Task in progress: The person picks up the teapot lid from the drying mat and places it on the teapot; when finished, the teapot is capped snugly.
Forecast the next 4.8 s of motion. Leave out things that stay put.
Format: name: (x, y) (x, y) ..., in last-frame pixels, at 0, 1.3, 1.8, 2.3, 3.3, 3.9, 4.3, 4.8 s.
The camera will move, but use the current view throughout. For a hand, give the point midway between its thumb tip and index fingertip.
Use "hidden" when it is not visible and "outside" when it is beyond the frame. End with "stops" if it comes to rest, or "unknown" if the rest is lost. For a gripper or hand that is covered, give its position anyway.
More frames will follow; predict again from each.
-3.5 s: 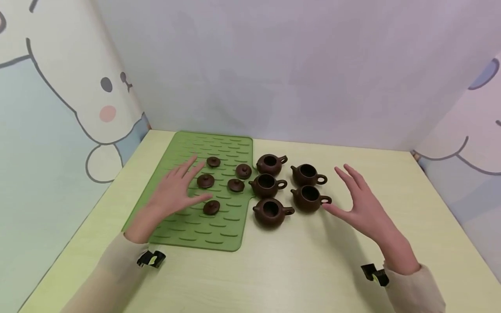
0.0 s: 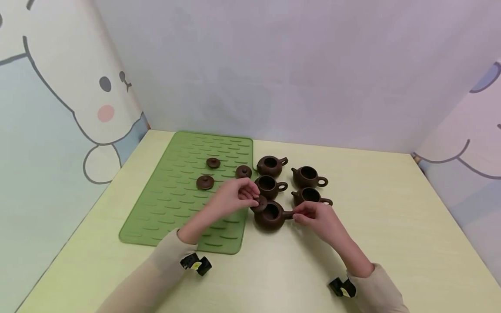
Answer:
dark brown clay teapot lid: (259, 203) (271, 212) stops
left hand: (258, 202) (273, 205) (263, 192) (253, 185) (240, 182) (238, 183) (238, 183) (236, 176)
right hand: (295, 218) (295, 218) (302, 213) (311, 207) (326, 202) stops

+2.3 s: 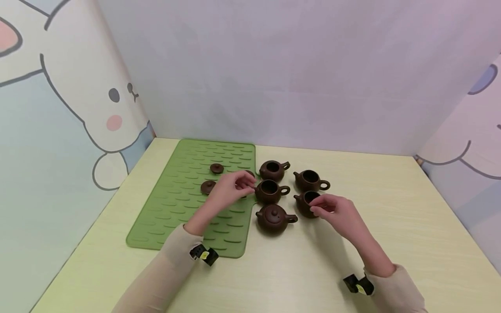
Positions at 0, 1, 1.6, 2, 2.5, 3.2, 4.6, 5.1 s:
dark brown clay teapot lid: (239, 190) (239, 190) (239, 190) (240, 192) (239, 184) (249, 181) (289, 189) (300, 192)
left hand: (255, 188) (243, 186) (241, 186) (241, 187) (239, 180) (248, 176) (292, 184) (303, 187)
right hand: (313, 209) (328, 204) (333, 201) (334, 202) (331, 204) (325, 205) stops

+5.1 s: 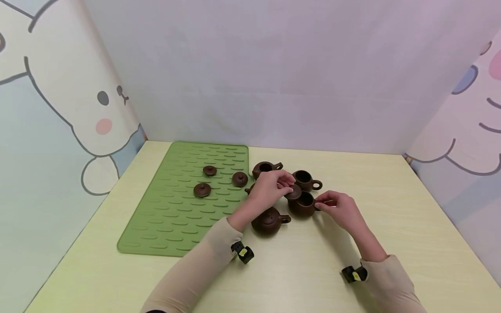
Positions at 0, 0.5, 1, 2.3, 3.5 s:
dark brown clay teapot lid: (293, 192) (303, 196) stops
left hand: (296, 187) (306, 192) (310, 195) (293, 184) (259, 175)
right hand: (317, 205) (318, 205) (318, 205) (316, 191) (295, 183)

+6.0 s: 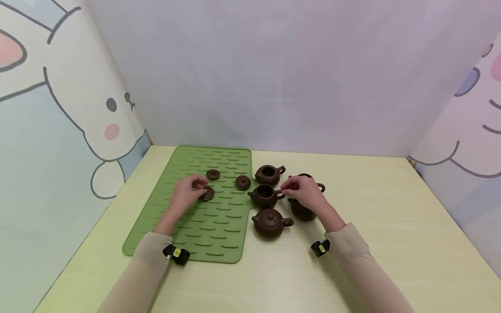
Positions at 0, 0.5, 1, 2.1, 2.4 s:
dark brown clay teapot lid: (207, 193) (207, 193) (209, 191) (231, 187) (240, 186)
left hand: (205, 188) (205, 190) (207, 187) (230, 183) (238, 182)

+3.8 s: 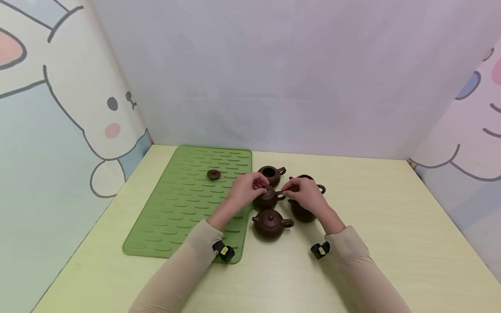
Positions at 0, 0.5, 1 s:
left hand: (268, 189) (257, 180) (245, 176)
right hand: (284, 194) (295, 186) (312, 181)

